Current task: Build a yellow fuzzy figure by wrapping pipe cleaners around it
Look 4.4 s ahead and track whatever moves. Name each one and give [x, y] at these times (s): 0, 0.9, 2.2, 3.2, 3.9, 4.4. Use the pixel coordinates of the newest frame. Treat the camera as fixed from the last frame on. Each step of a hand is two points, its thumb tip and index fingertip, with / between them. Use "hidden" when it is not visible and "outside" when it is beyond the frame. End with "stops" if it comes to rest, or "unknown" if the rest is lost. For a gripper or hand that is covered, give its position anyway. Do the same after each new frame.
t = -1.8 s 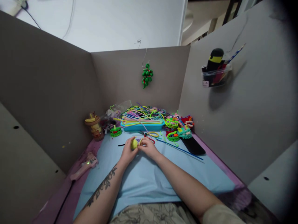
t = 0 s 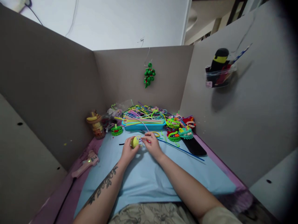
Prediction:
right hand: [144, 140]/[141, 138] [143, 144]/[140, 145] [143, 148]/[142, 149] [143, 149]/[142, 149] [140, 148]/[141, 146] [141, 144]/[141, 143]

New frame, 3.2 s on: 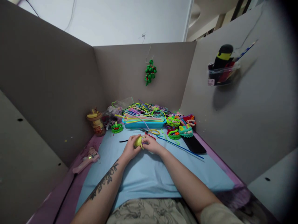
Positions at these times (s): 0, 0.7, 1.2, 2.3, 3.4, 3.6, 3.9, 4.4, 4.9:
right hand: [143, 146]/[142, 146] [140, 145]/[141, 143] [141, 141]/[141, 140] [144, 140]/[143, 140] [140, 141]/[141, 142] [141, 143]/[142, 144] [141, 143]/[141, 143] stops

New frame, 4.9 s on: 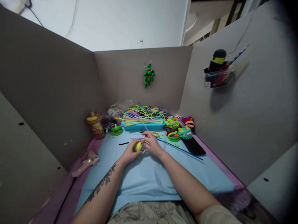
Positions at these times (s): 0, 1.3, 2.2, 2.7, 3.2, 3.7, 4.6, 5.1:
yellow fuzzy pipe-cleaner figure with lilac trim: [138, 146] [141, 137] [140, 136] [141, 135] [139, 135] [138, 138] [136, 142] [136, 143]
left hand: [142, 152]/[143, 142] [138, 144]/[135, 137] [139, 142]/[133, 135] [141, 144]/[134, 135] [140, 142]/[130, 135] [139, 145]/[134, 133] [140, 146]/[137, 137] [140, 147]/[138, 138]
right hand: [142, 143]/[141, 145] [145, 137]/[146, 138] [144, 138]/[145, 138] [145, 137]/[146, 137] [142, 139]/[143, 138] [143, 140]/[142, 141] [142, 141]/[139, 141] [142, 142]/[140, 142]

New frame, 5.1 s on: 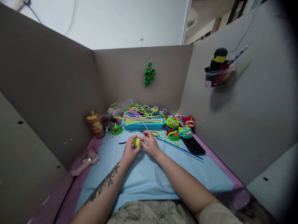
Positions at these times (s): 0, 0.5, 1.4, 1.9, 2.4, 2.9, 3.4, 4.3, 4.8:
yellow fuzzy pipe-cleaner figure with lilac trim: [136, 142] [139, 139] [141, 136] [139, 136] [137, 139] [139, 142] [139, 142] [139, 139] [141, 143]
left hand: [139, 146]/[138, 137] [141, 146]/[136, 134] [139, 142]/[134, 135] [135, 139]/[132, 135] [135, 139]/[134, 135] [138, 142]/[137, 140] [139, 144]/[138, 142] [139, 143]/[137, 136] [140, 147]/[140, 142]
right hand: [142, 141]/[140, 141] [144, 138]/[144, 140] [144, 137]/[144, 137] [143, 137]/[144, 138] [143, 141]/[141, 142] [144, 136]/[143, 139] [143, 137]/[142, 137] [145, 135]/[145, 137] [145, 136]/[145, 139]

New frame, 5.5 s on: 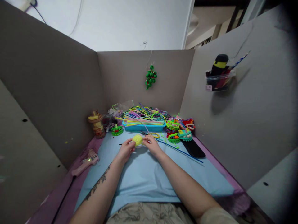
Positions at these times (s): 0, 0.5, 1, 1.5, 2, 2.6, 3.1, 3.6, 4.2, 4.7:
left hand: [136, 142]/[135, 139] [138, 143]/[135, 140] [137, 141]/[136, 139] [137, 141]/[135, 139] [137, 142]/[136, 138] [139, 143]/[136, 136] [138, 147]/[136, 136] [138, 147]/[137, 136] [135, 139]/[132, 134] [137, 142]/[136, 136]
right hand: [143, 141]/[143, 140] [142, 142]/[145, 145] [142, 145]/[141, 145] [142, 142]/[146, 138] [144, 140]/[145, 137] [140, 144]/[142, 143] [140, 146]/[141, 145] [141, 146]/[140, 146] [145, 137]/[147, 138] [145, 138]/[146, 137]

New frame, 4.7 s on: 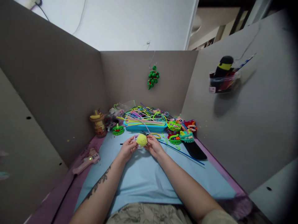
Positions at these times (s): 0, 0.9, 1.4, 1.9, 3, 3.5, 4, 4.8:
yellow fuzzy pipe-cleaner figure with lilac trim: [142, 140] [141, 148] [141, 147] [140, 145] [141, 149] stops
left hand: [138, 143]/[138, 136] [137, 142]/[137, 137] [137, 142]/[134, 136] [135, 143]/[134, 142] [128, 138]/[123, 134] unknown
right hand: [146, 138]/[147, 137] [143, 147]/[143, 148] [142, 146]/[143, 147] [141, 150]/[140, 139] [147, 142]/[145, 138] [151, 136]/[150, 136] [152, 135]/[151, 137] [135, 121]/[133, 122]

